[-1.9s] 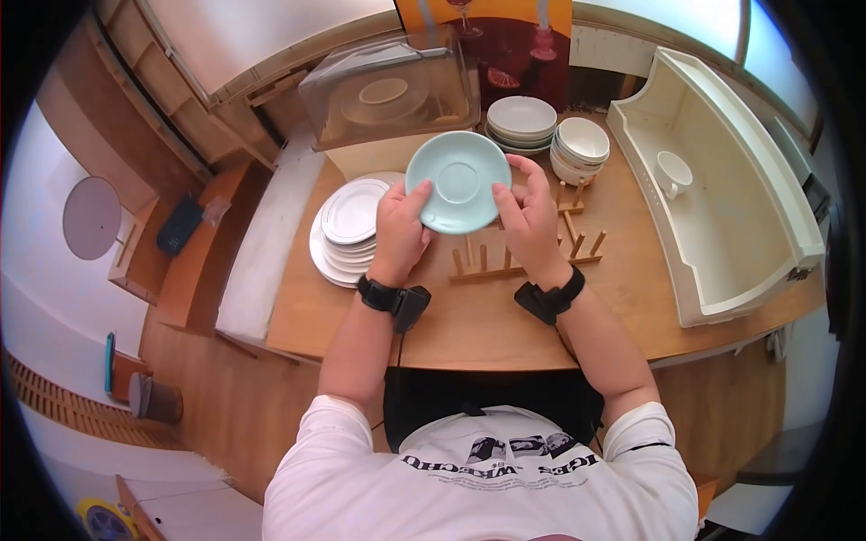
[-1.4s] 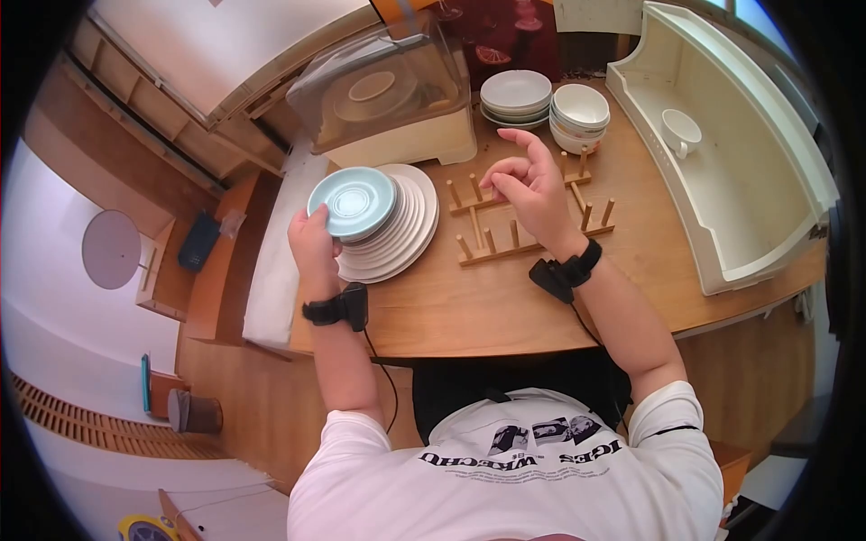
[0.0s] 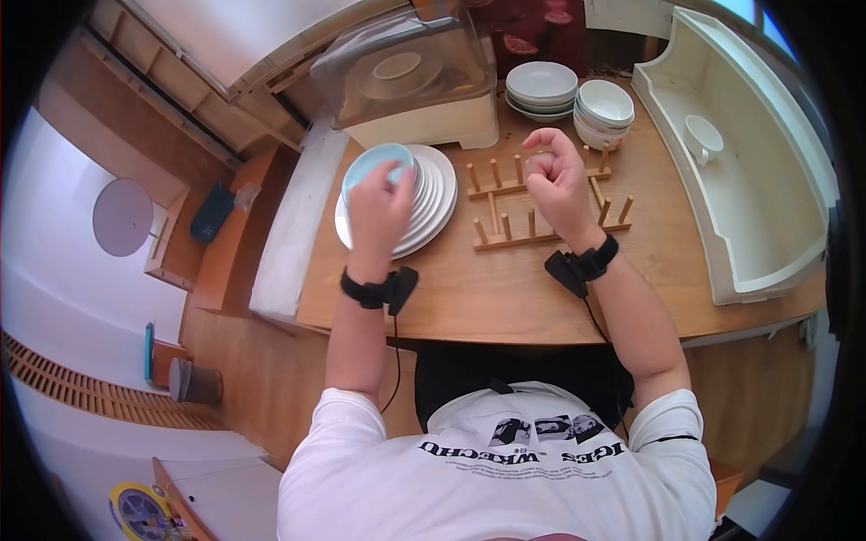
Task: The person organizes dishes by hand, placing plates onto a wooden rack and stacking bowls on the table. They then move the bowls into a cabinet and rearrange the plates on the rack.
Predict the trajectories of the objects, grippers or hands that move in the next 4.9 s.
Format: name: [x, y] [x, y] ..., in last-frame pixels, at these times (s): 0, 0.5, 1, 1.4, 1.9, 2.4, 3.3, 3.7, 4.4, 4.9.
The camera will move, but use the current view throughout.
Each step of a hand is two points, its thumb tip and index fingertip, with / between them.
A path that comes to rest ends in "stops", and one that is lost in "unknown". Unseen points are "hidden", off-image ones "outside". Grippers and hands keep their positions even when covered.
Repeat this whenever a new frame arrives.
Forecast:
wooden peg plate rack: [534, 207] [534, 207] [534, 207] [522, 204] [545, 226] [575, 243] [648, 187] [644, 169] [639, 124] [634, 135]
small cream bowl: [605, 103] [605, 103] [605, 103] [605, 103] [605, 103] [605, 103] [605, 103] [605, 103] [605, 103] [587, 110]
white bowl with red pattern: [599, 138] [599, 138] [599, 138] [599, 138] [599, 138] [599, 138] [599, 138] [599, 138] [599, 138] [583, 147]
left hand: [408, 173]/[399, 171] [488, 213]/[490, 200] [501, 187]/[509, 185] [508, 192]/[507, 191] [522, 192]/[488, 194] [538, 222]/[545, 187] [544, 227]/[556, 218] unknown
right hand: [530, 177]/[524, 145] [566, 152]/[558, 125] [562, 152]/[555, 123] [597, 196]/[595, 170] [592, 310]/[601, 301] [588, 301]/[597, 294] [644, 223]/[653, 228] [640, 207]/[645, 216] [628, 162]/[636, 170] [628, 179]/[630, 185]

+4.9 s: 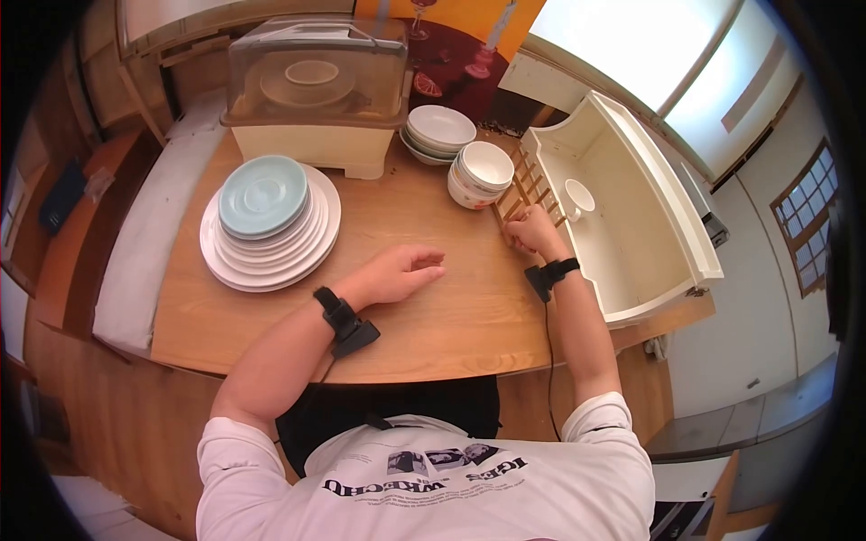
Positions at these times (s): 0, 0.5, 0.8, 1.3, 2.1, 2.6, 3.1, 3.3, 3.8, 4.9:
wooden peg plate rack: [528, 193] [517, 214] [515, 206] [510, 173] [513, 181] stops
small cream bowl: [487, 164] [463, 169] [463, 169] [463, 169] [457, 168] [404, 210] [423, 208] [428, 212] [423, 210] [472, 221]
white bowl with red pattern: [471, 195] [450, 203] [450, 203] [450, 203] [443, 204] [397, 255] [409, 257] [411, 257] [409, 254] [402, 239]
left hand: [439, 273]/[442, 255] [417, 242]/[400, 221] [417, 246]/[402, 223] [414, 247]/[405, 231] [410, 225]/[390, 205] [390, 197]/[376, 181] [417, 241]/[396, 180] [425, 262]/[401, 181] [427, 262]/[406, 186] [416, 240]/[380, 177]
right hand: [509, 229]/[509, 234] [501, 253]/[499, 262] [502, 246]/[502, 248] [498, 209]/[501, 217] [475, 169]/[460, 165] [424, 233]/[414, 197] [431, 238]/[434, 192] [418, 245]/[433, 172] [404, 238]/[421, 172] [450, 249]/[468, 193]

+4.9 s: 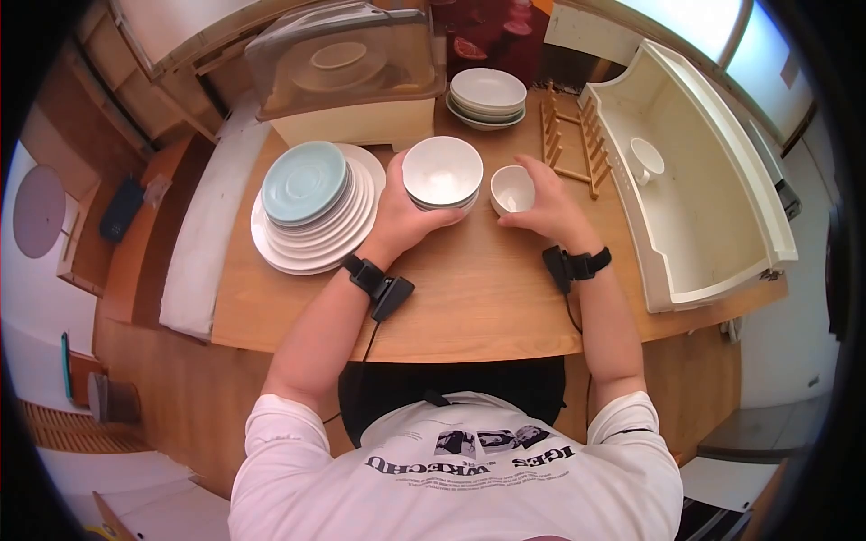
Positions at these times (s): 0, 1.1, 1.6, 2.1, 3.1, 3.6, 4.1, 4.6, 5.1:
small cream bowl: [514, 189] [502, 147] stops
white bowl: [442, 170] [431, 160] [496, 260] [523, 228] [499, 237] [499, 237] [527, 224] [515, 195] [509, 196]
bluish-white bowl: hidden [435, 179] [445, 174] [445, 173] [464, 154] [479, 273] [483, 260] stops
right hand: [503, 220]/[519, 158] [448, 199]/[462, 110] [497, 291]/[515, 210] [514, 255]/[546, 185] [450, 195]/[463, 120] [477, 315]/[472, 243] [525, 246]/[555, 197] [511, 208]/[533, 167] [432, 214]/[433, 139]

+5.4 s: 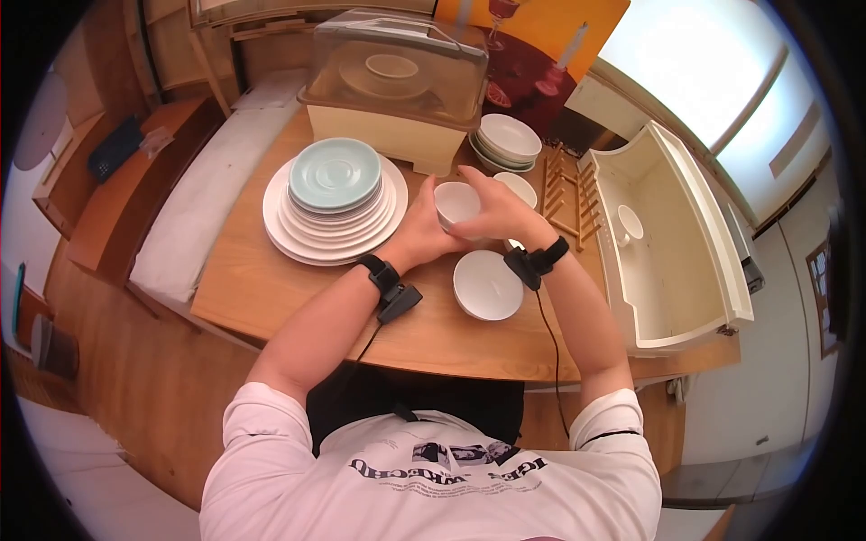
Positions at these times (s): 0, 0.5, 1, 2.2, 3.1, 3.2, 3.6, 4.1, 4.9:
white bowl: [459, 204] [547, 189] [581, 264] [571, 246] stops
right hand: [460, 227]/[463, 172] [532, 214]/[563, 165] [568, 282]/[591, 245] [566, 204]/[568, 194] [582, 221]/[580, 207] [581, 220]/[580, 207] [582, 217]/[582, 204] stops

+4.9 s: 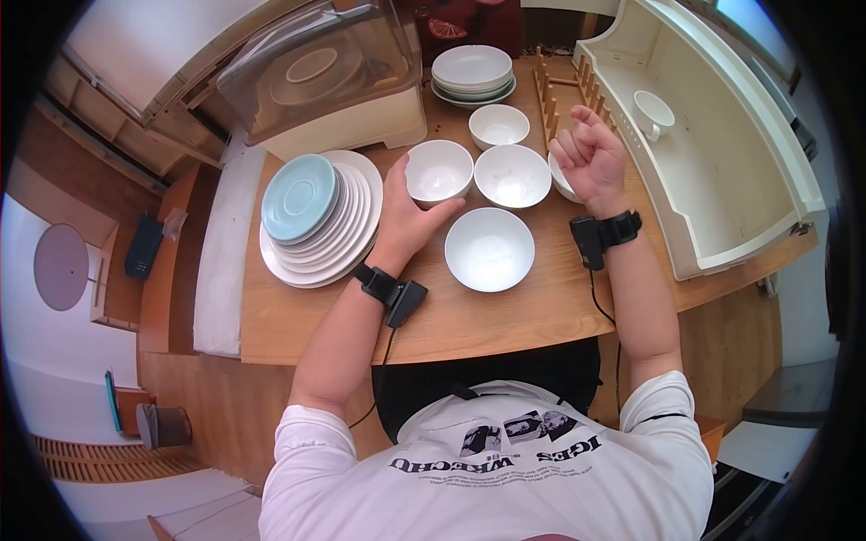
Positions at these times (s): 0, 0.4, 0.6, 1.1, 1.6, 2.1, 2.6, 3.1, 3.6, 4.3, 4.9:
white bowl: [513, 176] [513, 176] [513, 176] [513, 176] [513, 176] [513, 176] [513, 176] [513, 176] [509, 181] [425, 160] [434, 170]
white bowl: [560, 179] [560, 179] [560, 179] [560, 179] [560, 179] [549, 176] [375, 186] [373, 202] [393, 197] [374, 206] hidden
white bowl with red pattern: [439, 172] [440, 172] [440, 172] [439, 173] [438, 173] [440, 174] [435, 181] [433, 197] [453, 200] [441, 198] [443, 201]
right hand: [581, 132]/[570, 107] [583, 141]/[570, 108] [584, 135]/[575, 112] [581, 132]/[576, 115] [574, 127]/[580, 113] [567, 197]/[575, 126] [448, 186]/[436, 107] [433, 204]/[417, 137] [497, 205]/[516, 132] [431, 194]/[423, 111] [444, 225]/[435, 143]

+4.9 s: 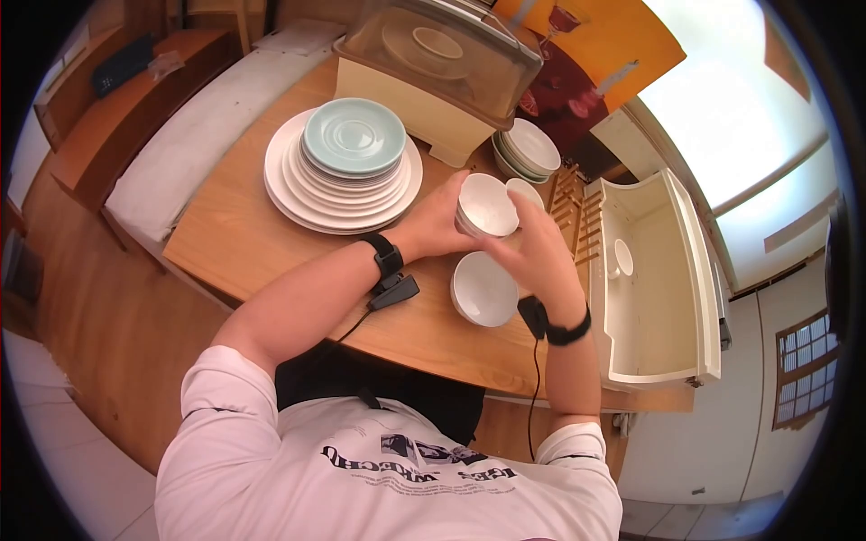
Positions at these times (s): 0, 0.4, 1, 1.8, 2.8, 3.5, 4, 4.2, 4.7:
small cream bowl: [526, 193] [526, 193] [524, 195] [522, 198] [505, 193] [487, 199] [491, 201] [494, 204] [483, 194]
bluish-white bowl: [484, 288] [481, 281] [512, 200] [496, 212] [476, 201] hidden hidden hidden hidden
left hand: [482, 247]/[471, 169] [484, 247]/[475, 173] [482, 256]/[479, 181] [485, 259]/[475, 169] [481, 253]/[474, 170] [484, 256]/[485, 179] [483, 256]/[486, 178] [485, 257]/[486, 176] [469, 240]/[469, 170]
right hand: [478, 250]/[511, 189] [460, 312]/[503, 236] [490, 227]/[539, 161] [510, 189]/[526, 162] [488, 210]/[522, 161] [467, 226]/[506, 166] [473, 222]/[510, 170] [520, 212]/[520, 190] [545, 224]/[519, 219]

